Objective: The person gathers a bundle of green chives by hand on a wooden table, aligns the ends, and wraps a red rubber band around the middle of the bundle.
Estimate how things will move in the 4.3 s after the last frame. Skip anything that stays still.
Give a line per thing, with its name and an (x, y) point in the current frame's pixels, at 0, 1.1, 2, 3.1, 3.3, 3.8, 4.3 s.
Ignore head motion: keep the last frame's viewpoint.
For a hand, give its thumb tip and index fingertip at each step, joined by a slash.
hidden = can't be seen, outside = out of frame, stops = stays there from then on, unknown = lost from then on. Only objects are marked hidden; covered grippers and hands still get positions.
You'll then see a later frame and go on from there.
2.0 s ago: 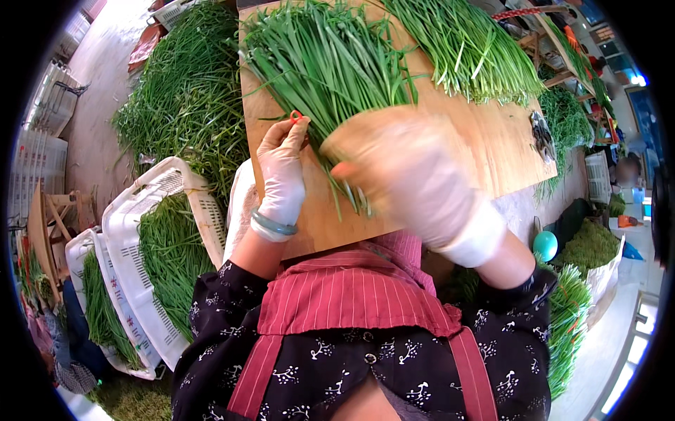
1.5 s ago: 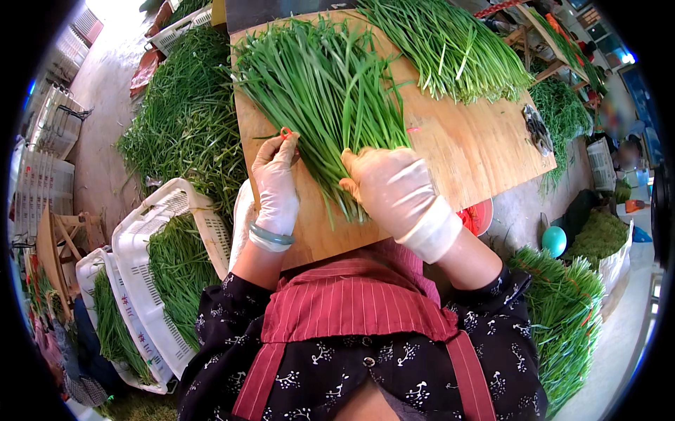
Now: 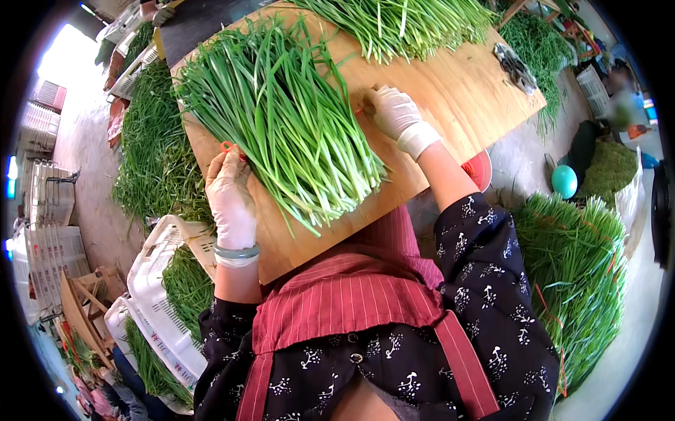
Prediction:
bundle of green chives: (285, 121) (269, 144) (238, 158) (242, 152) (239, 151) (236, 151) (237, 159)
red tie band: (229, 147) (211, 166) (200, 196) (214, 184) (214, 185) (223, 186) (233, 191)
left hand: (230, 153)/(230, 149) (214, 171)/(219, 164) (207, 194)/(208, 196) (221, 185)/(220, 186) (219, 185)/(219, 187) (225, 191)/(221, 191) (230, 201)/(230, 192)
right hand: (369, 107)/(371, 102) (322, 132)/(323, 130) (266, 216)/(258, 208) (230, 182)/(218, 178) (228, 182)/(223, 177) (232, 184)/(223, 177) (245, 189)/(231, 188)

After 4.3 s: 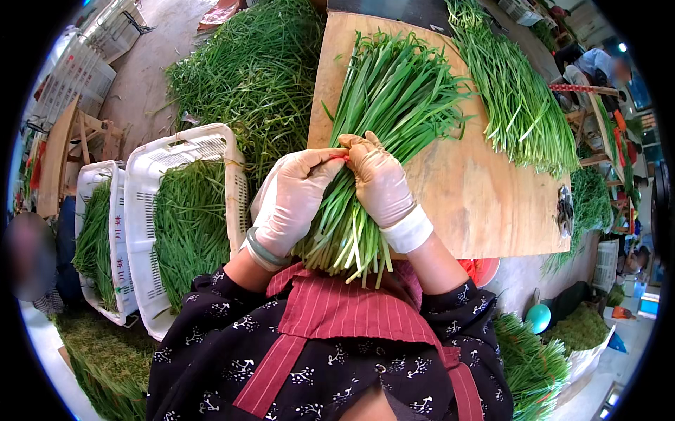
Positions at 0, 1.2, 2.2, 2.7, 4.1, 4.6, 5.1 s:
bundle of green chives: (374, 137) (377, 141) (343, 137) (359, 140) (374, 168) (360, 177) (347, 162)
red tie band: (346, 158) (364, 158) (390, 166) hidden (374, 187) (379, 190) (376, 200)
left hand: (338, 163)/(343, 156) (367, 203)/(331, 146) (406, 150)/(400, 131) (391, 177)/(409, 123) (376, 214)/(404, 140) (368, 236)/(390, 170) (374, 217)/(407, 150)
right hand: (356, 164)/(347, 154) (393, 152)/(387, 158) (416, 124)/(414, 129) (387, 167)/(392, 160) (485, 194)/(487, 185) (386, 224)/(423, 181) (402, 188)/(446, 144)

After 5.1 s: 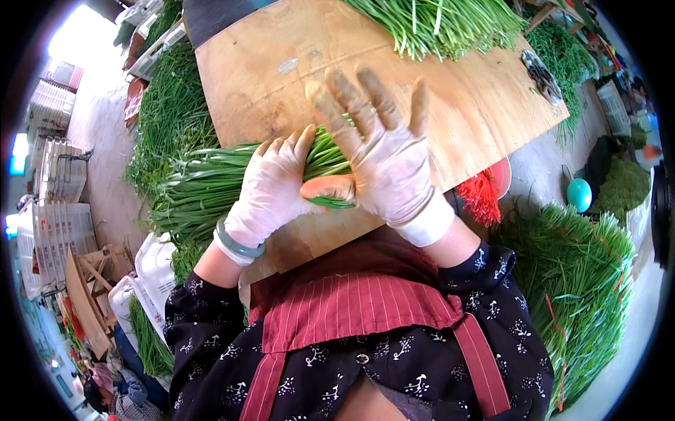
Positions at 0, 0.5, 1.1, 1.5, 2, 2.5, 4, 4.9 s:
bundle of green chives: (264, 177) (271, 196) (273, 213) (271, 213) (272, 212) (275, 210) (262, 212) (255, 214)
red tie band: (307, 195) (311, 206) (311, 219) (310, 219) (310, 216) (315, 214) (306, 202) (313, 209)
left hand: (324, 206)/(311, 127) (323, 213)/(314, 159) (299, 208)/(304, 168) (304, 216)/(309, 178) (305, 216)/(302, 186) (314, 229)/(302, 186) (318, 240)/(287, 203) (305, 232)/(286, 198)
right hand: (310, 175)/(330, 99) (339, 192)/(352, 149) (344, 179)/(325, 172) (344, 160)/(328, 147) (338, 178)/(327, 176) (337, 172)/(328, 170) (337, 175)/(337, 169) (279, 178)/(258, 172)

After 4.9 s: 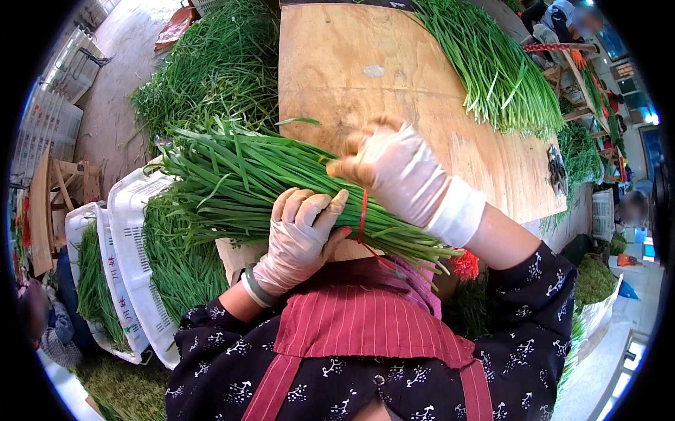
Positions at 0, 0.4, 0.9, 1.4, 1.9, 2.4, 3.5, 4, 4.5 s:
bundle of green chives: (301, 195) (298, 199) (300, 194) (293, 194) (302, 189) (308, 172) (310, 137) (502, 20) (516, 48)
red tie band: (364, 213) (363, 222) (365, 208) (373, 207) (366, 200) (376, 180) (399, 171) (379, 103) hidden
left hand: (342, 231)/(345, 193) (343, 234)/(346, 200) (343, 237)/(345, 202) (347, 240)/(351, 208) (344, 228)/(348, 193) (362, 216)/(368, 147) (388, 199)/(374, 163) (411, 146)/(348, 32) (422, 142)/(407, 81)
right hand: (354, 172)/(335, 157) (347, 179)/(349, 176) (303, 133)/(304, 125) (240, 83)/(216, 63) (308, 111)/(304, 55) (396, 213)/(386, 149) (394, 202)/(388, 122) (435, 142)/(432, 97) (453, 123)/(446, 109)

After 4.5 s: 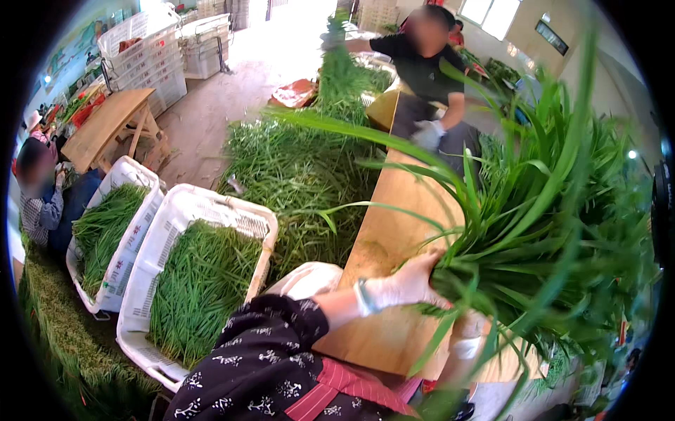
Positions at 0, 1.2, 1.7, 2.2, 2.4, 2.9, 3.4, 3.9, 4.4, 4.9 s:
bundle of green chives: (533, 242) (370, 275) (352, 279) (355, 268) (355, 258) (368, 259) (375, 263) (394, 261) (403, 279) (384, 270)
red tie band: hidden (397, 286) (380, 306) (389, 292) (406, 279) (397, 275) (410, 262) (417, 279) (412, 271) (407, 264)
left hand: (444, 299)/(451, 254) (379, 307)/(424, 250) (371, 305)/(404, 271) (380, 294)/(407, 259) (386, 281)/(411, 246) (385, 292)/(412, 239) (392, 272)/(413, 238) (402, 281)/(440, 245) (406, 276)/(431, 247) (393, 248)/(403, 228)
right hand: (469, 291)/(469, 280) (420, 324)/(423, 268) (399, 337)/(405, 281) (422, 303)/(420, 269) (431, 281)/(425, 257) (424, 304)/(442, 284) (415, 268)/(403, 274) (413, 291)/(412, 286) (425, 295)/(414, 298) (414, 309)/(414, 297)

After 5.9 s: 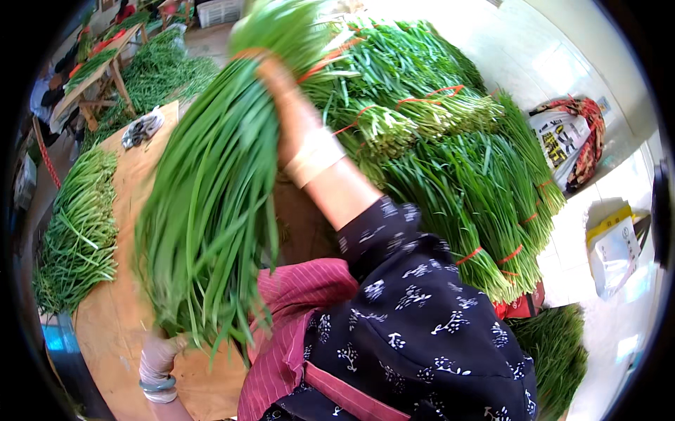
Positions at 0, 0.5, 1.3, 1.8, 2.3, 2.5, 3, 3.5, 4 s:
bundle of green chives: (227, 163) (544, 139) hidden hidden hidden hidden hidden hidden hidden
red tie band: (253, 55) (583, 181) hidden hidden hidden hidden hidden hidden hidden
red tie band: hidden hidden hidden hidden hidden (253, 184) (175, 239) (182, 301) (186, 297)
left hand: (187, 335)/(176, 304) (93, 261)/(93, 249) (154, 390)/(140, 376) (205, 412)/(194, 409) (207, 405)/(195, 406) (210, 405)/(196, 406) (231, 406)/(212, 406) (176, 388)/(160, 381) (167, 403)/(156, 402)
right hand: (267, 61)/(244, 60) (589, 156)/(582, 145) (436, 22)/(437, 17) (260, 202)/(257, 202) (239, 204)/(240, 200) (246, 182)/(245, 181) (166, 280)/(168, 277) (136, 268)/(139, 262) (98, 248)/(102, 233)

